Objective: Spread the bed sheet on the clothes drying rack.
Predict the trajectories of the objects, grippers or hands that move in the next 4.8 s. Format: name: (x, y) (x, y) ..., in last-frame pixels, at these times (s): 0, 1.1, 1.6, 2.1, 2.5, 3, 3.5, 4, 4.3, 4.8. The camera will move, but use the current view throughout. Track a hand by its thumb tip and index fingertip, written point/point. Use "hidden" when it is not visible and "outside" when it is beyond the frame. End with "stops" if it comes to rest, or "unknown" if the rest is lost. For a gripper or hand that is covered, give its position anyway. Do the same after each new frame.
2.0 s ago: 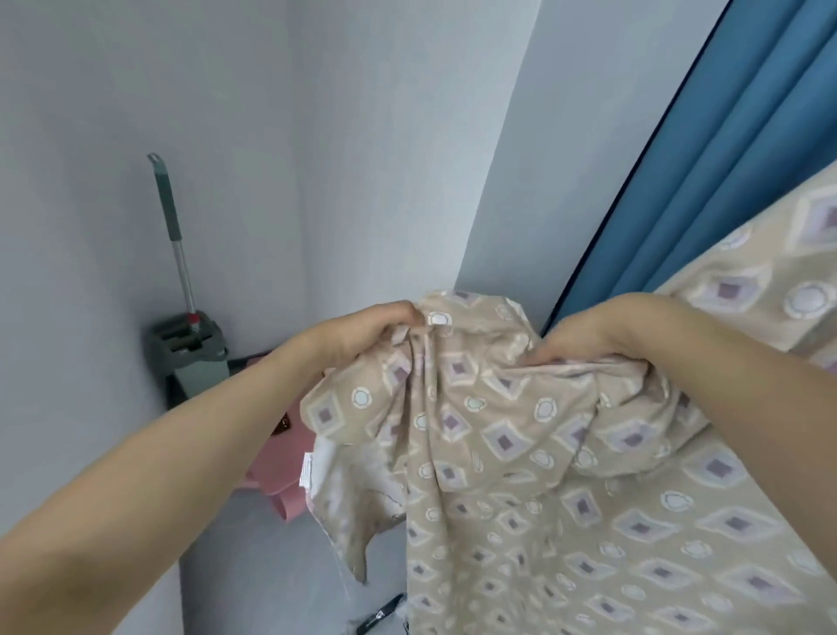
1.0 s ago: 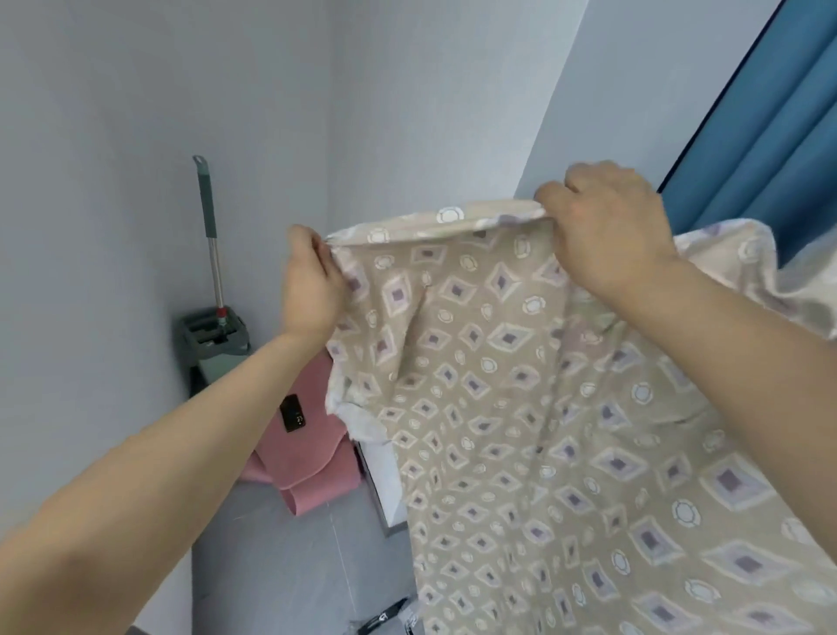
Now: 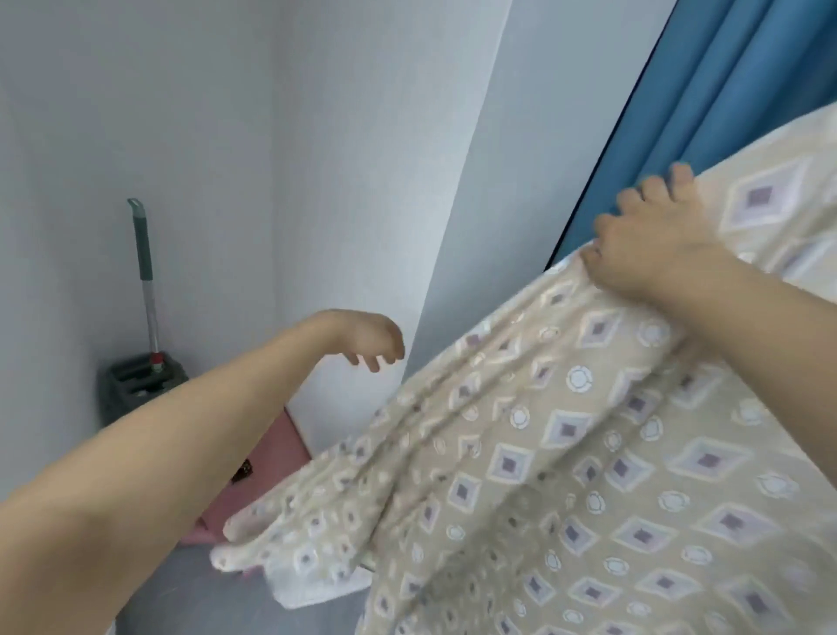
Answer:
beige patterned bed sheet: (602, 452) (726, 362) (723, 416) (705, 378) (684, 383) (597, 439) (637, 463) (706, 521) (707, 557) (620, 483)
left hand: (393, 355)/(400, 359) (582, 253)/(581, 256) (617, 410)/(603, 416) (593, 337)/(592, 356) (634, 281)/(634, 292) (548, 403)/(589, 418) (571, 348)/(565, 361) (510, 432)/(518, 441) (492, 459)/(518, 460) (543, 308)/(550, 315)
right hand: (590, 241)/(609, 231) (689, 232)/(697, 244) (679, 243)/(706, 255) (593, 326)/(608, 373) (835, 301)/(818, 320) (681, 307)/(727, 340) (559, 481)/(576, 495) (541, 481)/(604, 535) (512, 516)/(521, 538) (559, 560)/(552, 554)

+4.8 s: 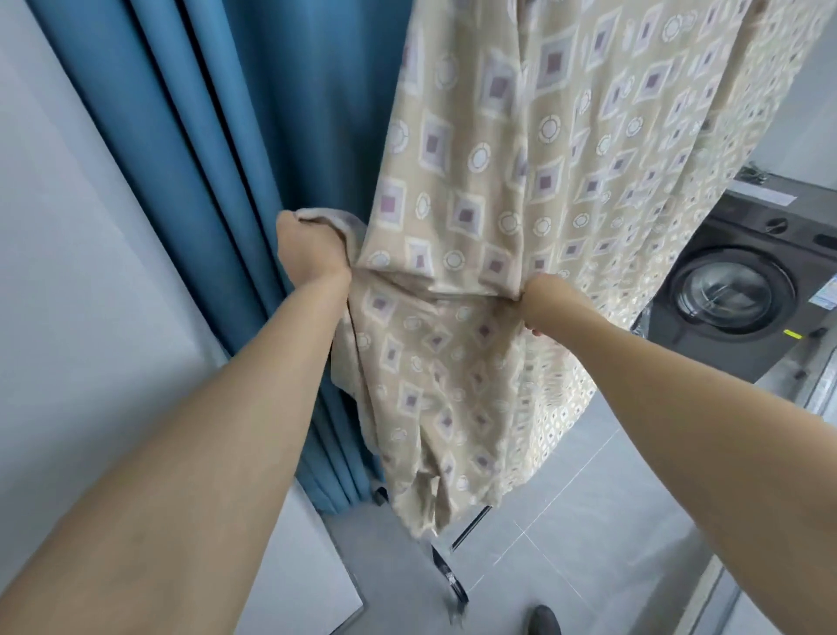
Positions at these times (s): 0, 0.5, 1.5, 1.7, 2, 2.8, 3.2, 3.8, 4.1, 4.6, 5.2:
beige patterned bed sheet: (549, 229) (521, 234) (560, 215) (558, 222) (601, 187) (631, 70) (618, 56) (636, 19) (620, 17) (587, 46) (649, 35)
left hand: (295, 225)/(308, 222) (303, 216)/(304, 193) (333, 233)/(333, 244) (419, 67)/(423, 99) outside/(462, 19) outside outside outside outside outside outside
right hand: (538, 309)/(531, 314) (555, 275)/(547, 270) (520, 323)/(520, 332) (520, 176)/(526, 160) (556, 102)/(557, 129) outside outside outside outside outside outside

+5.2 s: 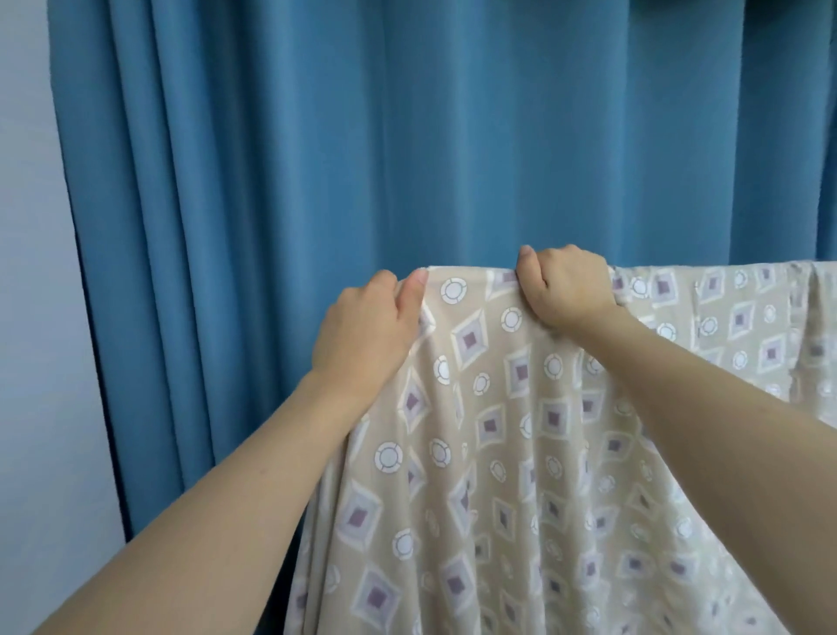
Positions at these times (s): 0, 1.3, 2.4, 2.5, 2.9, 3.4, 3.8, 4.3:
beige patterned bed sheet: (575, 458) (627, 405) (720, 378) (715, 350) (747, 385) (792, 372) (801, 361) outside
left hand: (421, 267)/(390, 315) (605, 251)/(560, 284) (616, 209)/(621, 204) (600, 188)/(599, 184) (753, 251)/(719, 277) (771, 242)/(768, 246) (823, 245)/(798, 259) (835, 256)/(832, 260)
right hand: (528, 247)/(550, 289) (710, 246)/(723, 283) outside outside (799, 239)/(813, 251) outside outside outside

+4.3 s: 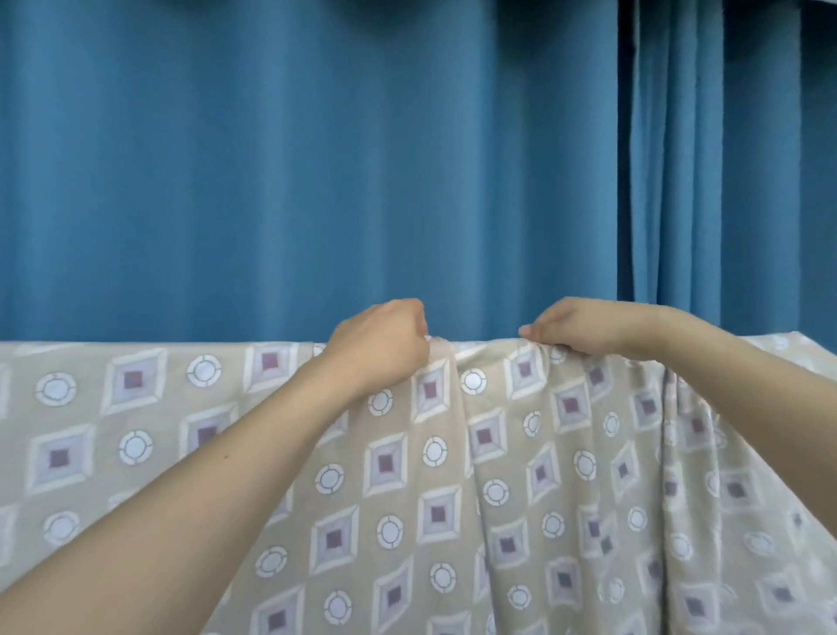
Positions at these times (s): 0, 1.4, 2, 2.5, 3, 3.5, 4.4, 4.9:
beige patterned bed sheet: (432, 491) (628, 481) (715, 482) (723, 478) (754, 493) (804, 520) (707, 562) (736, 566)
left hand: (402, 331)/(415, 337) (659, 326)/(643, 343) (689, 324)/(685, 338) (762, 323)/(729, 347) (821, 328)/(796, 344) (819, 357)/(797, 339) outside outside
right hand: (516, 332)/(549, 362) (743, 299)/(755, 326) (757, 333)/(767, 354) (800, 303)/(786, 323) outside/(829, 397) outside outside outside

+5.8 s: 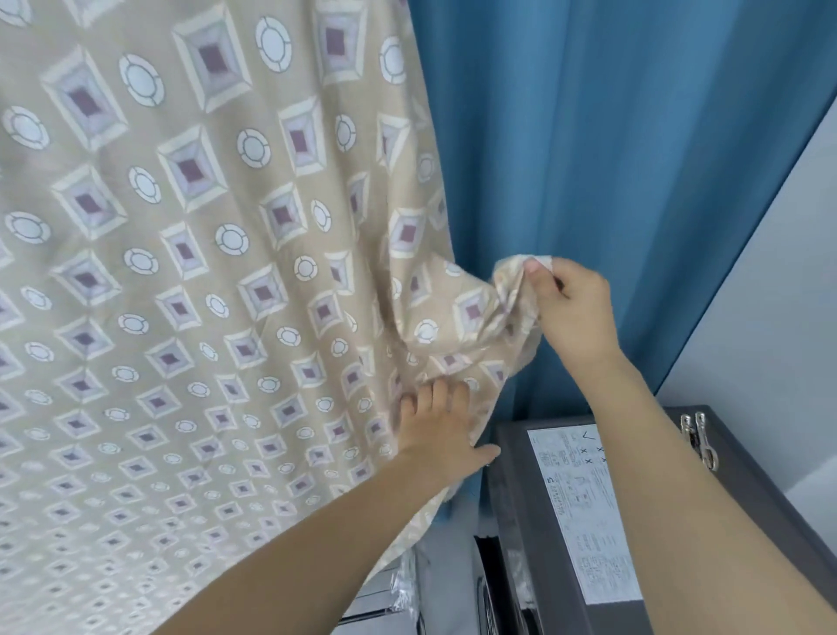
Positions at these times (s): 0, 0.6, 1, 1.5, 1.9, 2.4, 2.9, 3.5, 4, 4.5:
beige patterned bed sheet: (235, 288) (218, 328) (173, 336) (185, 328) (217, 332) (232, 326) (241, 317) (265, 305) (221, 320) (194, 299)
left hand: (495, 444)/(461, 386) (327, 475)/(326, 487) (273, 448)/(244, 394) (339, 415)/(335, 401) (369, 396)/(322, 365) (314, 392)/(317, 390) (280, 400)/(280, 382) (264, 348)/(266, 352) (312, 297)/(324, 283) (375, 193)/(369, 192)
right hand: (533, 263)/(547, 301) (536, 328)/(523, 351) (513, 334)/(492, 345) (393, 394)/(411, 356) (407, 415)/(430, 384) (416, 388)/(418, 386) (492, 405)/(480, 403) (580, 374)/(592, 378) (469, 388)/(483, 373) (462, 419)/(493, 352)

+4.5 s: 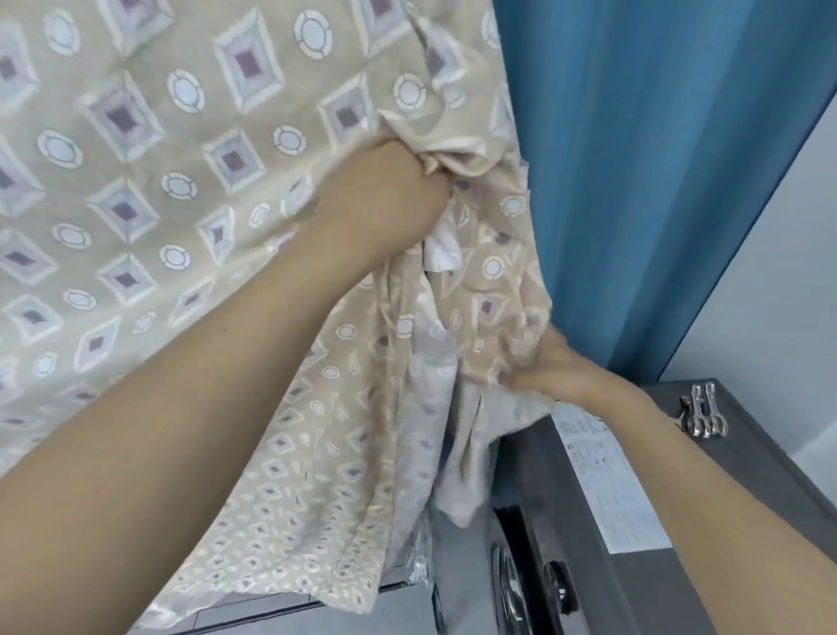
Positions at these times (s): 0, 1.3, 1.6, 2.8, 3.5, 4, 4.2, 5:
beige patterned bed sheet: (262, 262) (209, 200) (167, 138) (214, 160) (258, 240) (252, 249) (245, 244) (371, 149)
left hand: (445, 158)/(430, 160) (360, 33)/(285, 33) outside (430, 2)/outside (449, 354)/(415, 313) (395, 337)/(383, 331) (400, 341)/(374, 342) (558, 43)/outside
right hand: (500, 379)/(524, 321) (431, 122)/(478, 78) outside/(499, 33) (457, 241)/(500, 172) (642, 231)/(633, 202) (506, 254)/(522, 225) (502, 249)/(492, 238) outside/(771, 28)

